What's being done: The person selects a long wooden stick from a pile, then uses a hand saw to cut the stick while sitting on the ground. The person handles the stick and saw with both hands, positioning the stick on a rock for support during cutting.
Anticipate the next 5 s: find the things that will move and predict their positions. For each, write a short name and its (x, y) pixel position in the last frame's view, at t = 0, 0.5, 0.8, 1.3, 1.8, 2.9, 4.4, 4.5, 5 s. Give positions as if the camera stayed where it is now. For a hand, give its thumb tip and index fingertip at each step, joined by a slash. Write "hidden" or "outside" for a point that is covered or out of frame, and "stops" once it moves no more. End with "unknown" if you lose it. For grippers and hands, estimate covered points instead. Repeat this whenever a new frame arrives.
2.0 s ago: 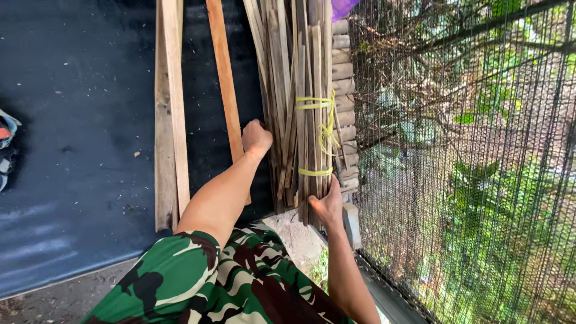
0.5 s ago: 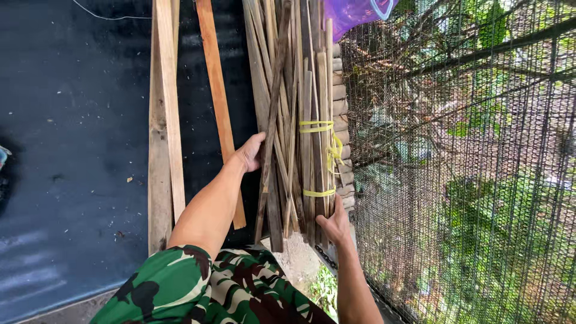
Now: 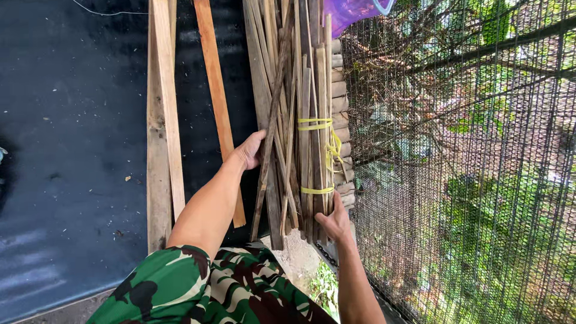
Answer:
bundle of bamboo strips tied with yellow string: (317, 128) (316, 126) (314, 127) (300, 125) (303, 136) (280, 158) stops
long thick bamboo pole: (157, 121) (157, 121) (157, 121) (157, 121) (157, 121) (157, 121) (45, 165) (57, 165) (63, 207)
pale wooden slat: (170, 103) (170, 103) (170, 103) (170, 103) (170, 103) (170, 103) (88, 164) (82, 174) (177, 169)
bunch of grey and pale wooden slats: (261, 99) (258, 93) (256, 93) (219, 114) (190, 141) (211, 158) (146, 190) stops
left hand: (275, 129)/(285, 139) (275, 125)/(283, 137) (275, 128)/(277, 133) (232, 140)/(221, 134) (214, 158)/(183, 145) (228, 164)/(224, 163) outside outside outside
right hand: (318, 215)/(336, 186) (319, 214)/(334, 185) (317, 214)/(330, 186) (308, 215)/(320, 190) (307, 223)/(332, 200) (213, 247)/(211, 241) (27, 319)/(40, 291) outside/(13, 310) (137, 273)/(149, 258)

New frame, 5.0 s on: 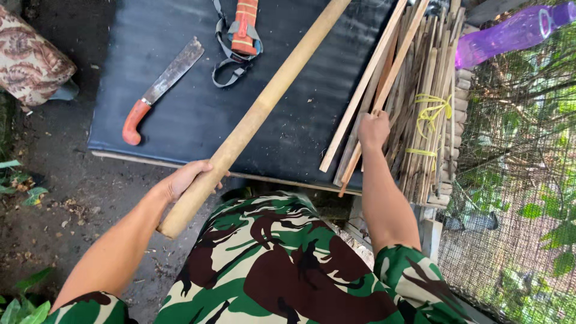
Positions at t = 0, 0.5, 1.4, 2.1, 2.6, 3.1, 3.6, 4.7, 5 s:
long thick bamboo pole: (275, 90) (291, 101) (246, 106) (238, 101) (249, 90) (278, 73) (278, 73) (270, 72) (266, 73)
pale wooden slat: (392, 76) (381, 108) (381, 108) (381, 108) (383, 124) (304, 31) stops
thin bamboo strip: (452, 117) (452, 117) (452, 117) (452, 117) (452, 117) (457, 145) (447, 114) (208, 115) (167, 117)
left hand: (211, 167)/(227, 168) (248, 203)/(238, 200) (74, 184)/(28, 177) (23, 116)/(35, 132) (55, 153)/(55, 166) (199, 171)/(190, 175) (203, 165)/(191, 173) (49, 131)/(39, 125) (38, 133)/(38, 125)
right hand: (369, 112)/(374, 110) (307, 121)/(298, 122) (185, 112)/(194, 116) (183, 127)/(193, 129) (349, 168)/(348, 168) (461, 162)/(461, 161) (461, 145)/(469, 141) (253, 92)/(255, 89) (193, 82)/(193, 77)

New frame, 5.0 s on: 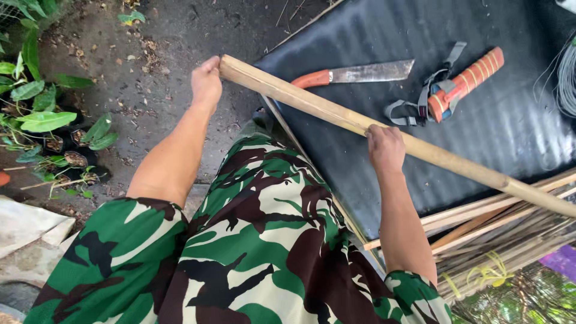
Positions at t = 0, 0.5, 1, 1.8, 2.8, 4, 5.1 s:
long thick bamboo pole: (400, 141) (410, 160) (393, 156) (409, 168) (439, 172) stops
thin bamboo strip: (297, 97) (331, 121) (419, 88) (466, 207) (503, 224) (523, 213) (403, 150)
left hand: (219, 60)/(222, 49) (230, 76)/(225, 66) (260, 93)/(252, 82) (280, 118)/(273, 101) (249, 121)/(236, 107) (264, 143)/(250, 127) (251, 158)/(233, 147)
right hand: (367, 133)/(370, 131) (362, 143)/(363, 140) (394, 150)/(400, 150) (430, 179)/(424, 183) (486, 206)/(483, 206) (524, 198)/(521, 201) (451, 173)/(453, 174)

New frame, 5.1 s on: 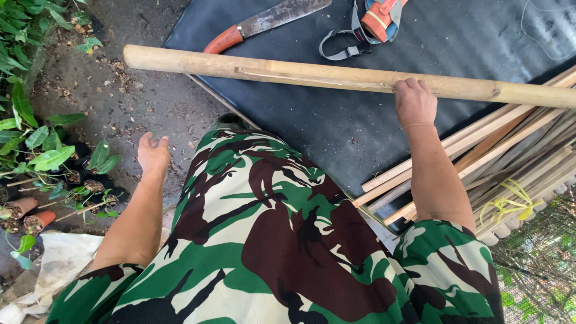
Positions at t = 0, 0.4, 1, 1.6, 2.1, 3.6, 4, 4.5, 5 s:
long thick bamboo pole: (369, 81) (369, 81) (369, 81) (369, 81) (344, 116) (319, 103) (321, 98) (316, 99) (314, 97)
thin bamboo strip: (324, 79) (303, 77) (246, 69) (405, 266) (463, 318) (429, 251) stops
left hand: (168, 134)/(149, 129) (170, 123)/(151, 116) (136, 91)/(118, 82) (121, 73)/(113, 69) (133, 100)/(123, 104) (140, 89)/(139, 86) (140, 88)/(138, 82) (138, 91)/(136, 84) (135, 91)/(135, 83)
right hand: (397, 89)/(399, 90) (384, 88)/(386, 89) (322, 120)/(326, 117) (347, 193)/(347, 197) (401, 246)/(403, 249) (357, 199)/(359, 199) (313, 168)/(316, 167) (273, 154)/(282, 145) (278, 159)/(284, 154)

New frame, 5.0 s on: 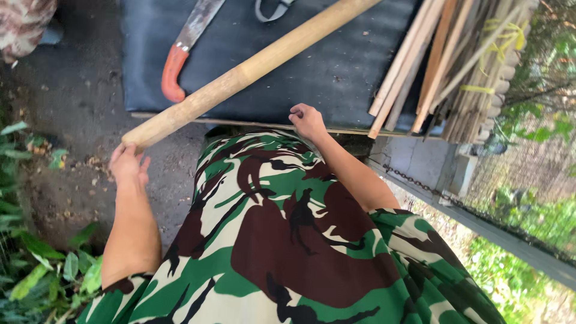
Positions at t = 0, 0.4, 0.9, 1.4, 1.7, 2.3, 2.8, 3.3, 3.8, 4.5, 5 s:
bundle of bamboo strips tied with yellow string: (493, 54) (493, 54) (493, 54) (499, 86) (503, 81) (514, 76) (514, 83) (507, 87) stops
long thick bamboo pole: (279, 52) (278, 51) (293, 8) stops
thin bamboo strip: (477, 56) (477, 56) (531, 71) (532, 69) (527, 57) (519, 54) (485, 78) (483, 78) hidden hidden hidden
left hand: (132, 136)/(126, 131) (136, 140)/(131, 136) (192, 139)/(171, 137) (264, 121)/(242, 112) (265, 130)/(241, 125) (266, 126)/(245, 120) (276, 117)/(255, 112) (278, 117)/(260, 112) (281, 114)/(264, 108) (285, 106)/(269, 101) (285, 100)/(271, 96)
right hand: (289, 114)/(290, 108) (318, 116)/(321, 112) (448, 100)/(456, 99) (466, 91)/(474, 92) (459, 82)/(463, 82) (493, 71)/(492, 70) (493, 80)/(489, 77) (474, 85)/(481, 86) (466, 79)/(477, 76) (466, 70)/(477, 64) (490, 42)/(501, 35)

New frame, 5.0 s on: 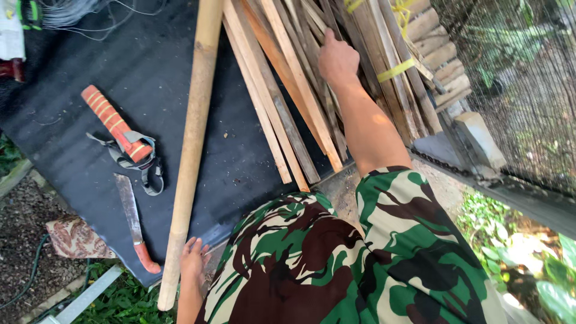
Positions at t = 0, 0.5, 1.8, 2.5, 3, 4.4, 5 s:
bundle of bamboo strips tied with yellow string: (387, 50) (387, 50) (387, 50) (328, 81) (302, 42) (313, 56) (317, 67)
left hand: (200, 237)/(196, 234) (208, 233)/(207, 231) (204, 227)/(202, 224) (293, 169)/(290, 145) (350, 95)/(300, 79) (335, 93)/(302, 84) (318, 141)/(312, 131)
right hand: (325, 46)/(329, 29) (299, 59)/(302, 45) (302, 95)/(308, 84) (331, 132)/(334, 117) (346, 123)/(347, 123) (407, 35)/(393, 40) (331, 86)/(331, 78)

